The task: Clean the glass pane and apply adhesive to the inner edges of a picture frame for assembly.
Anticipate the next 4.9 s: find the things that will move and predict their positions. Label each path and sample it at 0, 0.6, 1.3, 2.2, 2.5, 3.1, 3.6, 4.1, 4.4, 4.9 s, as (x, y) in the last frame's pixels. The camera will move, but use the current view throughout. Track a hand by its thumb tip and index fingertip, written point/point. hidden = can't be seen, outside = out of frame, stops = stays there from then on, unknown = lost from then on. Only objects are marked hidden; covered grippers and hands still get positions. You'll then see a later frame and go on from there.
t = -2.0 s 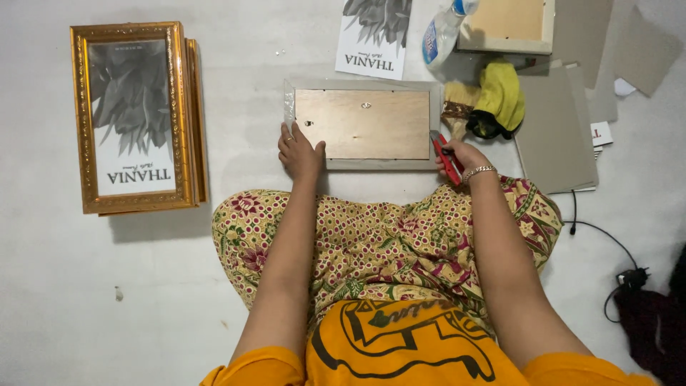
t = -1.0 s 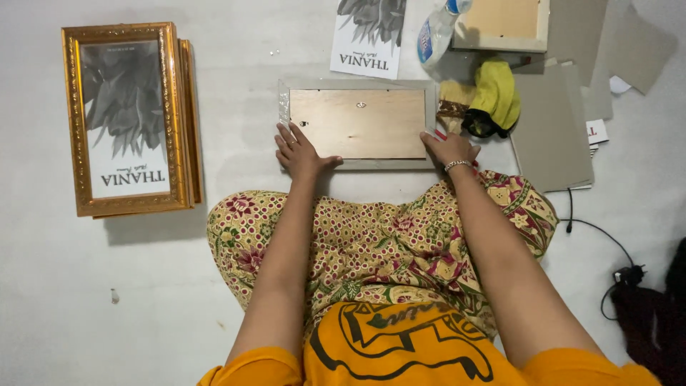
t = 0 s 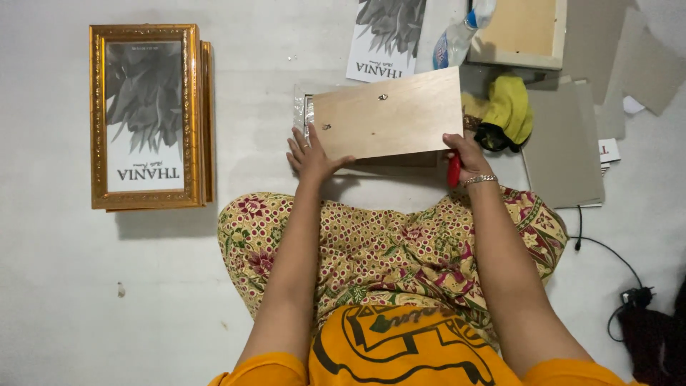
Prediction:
plywood backing board: (387, 115) (315, 73) (254, 86) stops
clear plastic film piece: (301, 107) (301, 107) (301, 107) (353, 129) (329, 126) (258, 114) (254, 120) stops
brown cardboard sheet: (397, 160) (397, 160) (397, 160) (397, 160) (397, 160) (397, 160) (397, 160) (381, 131) (383, 128) (389, 124)
red utility knife: (453, 166) (448, 151) (449, 151) (446, 146) (446, 147) (447, 144) (447, 148) (423, 150) stops
left hand: (355, 160)/(310, 122) (263, 122)/(267, 120) (246, 134)/(241, 146) (378, 162)/(373, 138) (304, 123)/(306, 115) (270, 130)/(233, 107) (329, 154)/(313, 138) (334, 148)/(314, 135) (347, 142)/(329, 135) (347, 128)/(333, 120)
right hand: (443, 138)/(451, 131) (470, 116)/(451, 126) (439, 138)/(448, 134) (434, 148)/(443, 143) (435, 146)/(442, 140) (445, 133)/(449, 130) (437, 148)/(441, 144) (421, 166)/(428, 155) stops

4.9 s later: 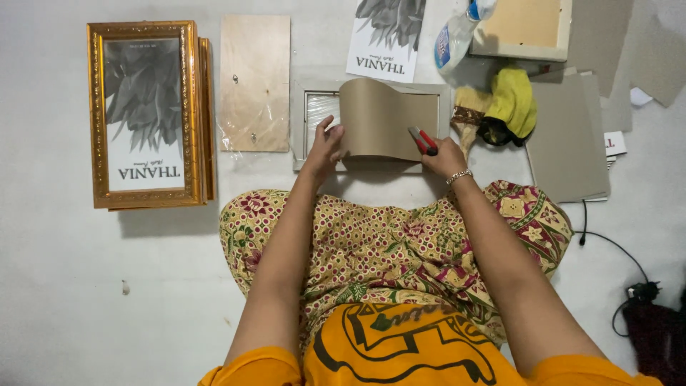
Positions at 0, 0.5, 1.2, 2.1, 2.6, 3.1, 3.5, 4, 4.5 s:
brown cardboard sheet: (386, 121) (379, 124) (404, 120) (564, 138) stops
red utility knife: (426, 143) (465, 126) (474, 152) (474, 152) (474, 152) (479, 153) stops
wide paintbrush: (466, 120) (466, 120) (466, 120) (466, 120) (466, 120) (466, 120) (470, 117) (485, 119) (483, 119)
left hand: (346, 124)/(332, 116) (337, 138)/(325, 123) (341, 132)/(336, 120) (312, 125)/(308, 119) (299, 125)/(297, 118) (303, 126)/(300, 120) (303, 125)/(300, 120) (298, 125)/(295, 120) (297, 122)/(295, 117)
right hand: (423, 159)/(428, 150) (455, 136)/(472, 122) (460, 128)/(469, 116) (597, 179)/(602, 185) (503, 123)/(505, 120) (476, 140)/(492, 130) (465, 139)/(488, 128) (480, 129)/(476, 122) (477, 109)/(485, 107)

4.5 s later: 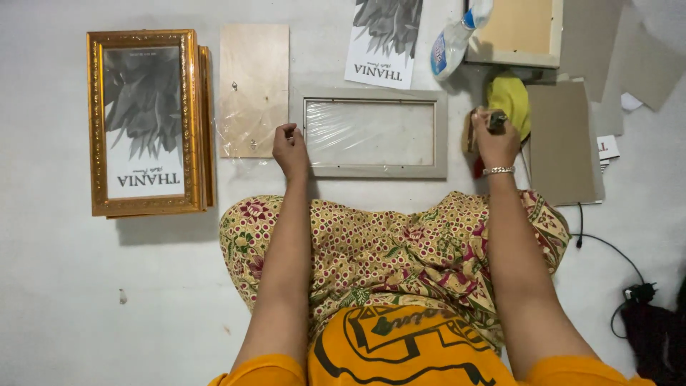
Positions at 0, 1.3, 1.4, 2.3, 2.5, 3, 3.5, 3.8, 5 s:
wide paintbrush: (482, 127) (383, 140) (385, 127) (318, 118) (315, 118) (303, 130) (282, 101) (315, 108) (411, 151)
right hand: (473, 116)/(481, 114) (396, 141)/(396, 129) (395, 129)/(398, 116) (338, 123)/(342, 111) (334, 121)/(337, 112) (323, 135)/(323, 124) (311, 109)/(303, 97) (346, 116)/(338, 110) (431, 142)/(441, 143)

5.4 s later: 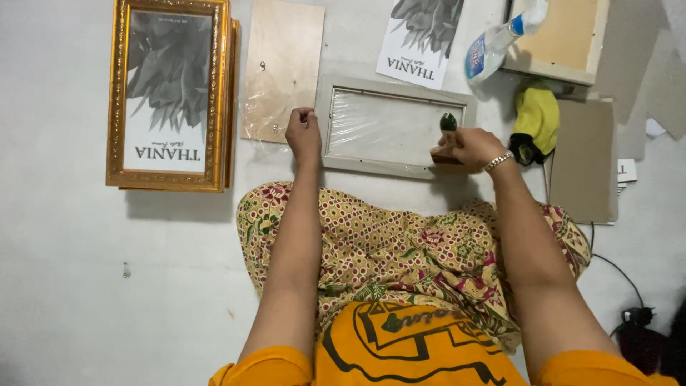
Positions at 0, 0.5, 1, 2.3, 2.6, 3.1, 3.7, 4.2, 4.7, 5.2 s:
wide paintbrush: (448, 148) (358, 133) (351, 126) (444, 108) (361, 111) (485, 130) (380, 134) (463, 134) (379, 137) (469, 132)
left hand: (312, 115)/(312, 112) (305, 111)/(306, 108) (299, 109)/(300, 106) (302, 111)/(302, 108) stops
right hand: (444, 153)/(447, 149) (352, 139)/(356, 133) (347, 129)/(341, 119) (437, 103)/(451, 100) (364, 113)/(370, 102) (477, 130)/(484, 126) (386, 136)/(391, 122) (459, 141)/(464, 125) (385, 141)/(388, 125) (473, 141)/(479, 124)

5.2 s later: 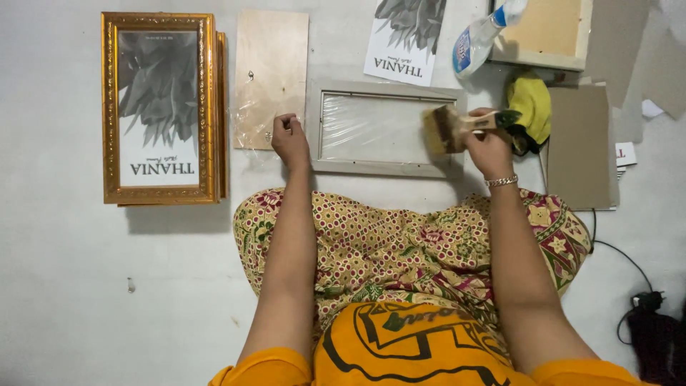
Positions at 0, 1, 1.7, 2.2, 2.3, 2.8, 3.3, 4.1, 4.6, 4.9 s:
wide paintbrush: (459, 127) (417, 87) (377, 70) (355, 70) (351, 69) (338, 77) (339, 124) (428, 106) (373, 111) (362, 121)
right hand: (463, 135)/(468, 117) (417, 95)/(420, 80) (381, 86)/(378, 70) (362, 79)/(359, 73) (360, 80)/(355, 69) (341, 85)/(341, 71) (336, 118)/(339, 111) (434, 107)/(441, 100) (377, 113)/(388, 102) (368, 124)/(372, 110)

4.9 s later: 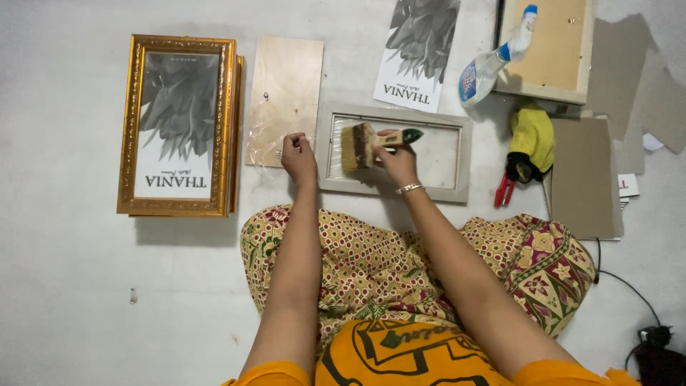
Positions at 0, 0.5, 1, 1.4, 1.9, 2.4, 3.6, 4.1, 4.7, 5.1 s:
wide paintbrush: (371, 145) (455, 142) (373, 154) (482, 160) (361, 153) (489, 163) (411, 135) (371, 140) (352, 145) (352, 108)
right hand: (377, 148)/(381, 134) (446, 147)/(453, 137) (379, 160)/(383, 146) (471, 167)/(481, 164) (367, 160)/(368, 143) (479, 164)/(485, 158) (417, 133)/(418, 123) (375, 137)/(378, 130) (352, 140)/(354, 133) (351, 106)/(361, 99)

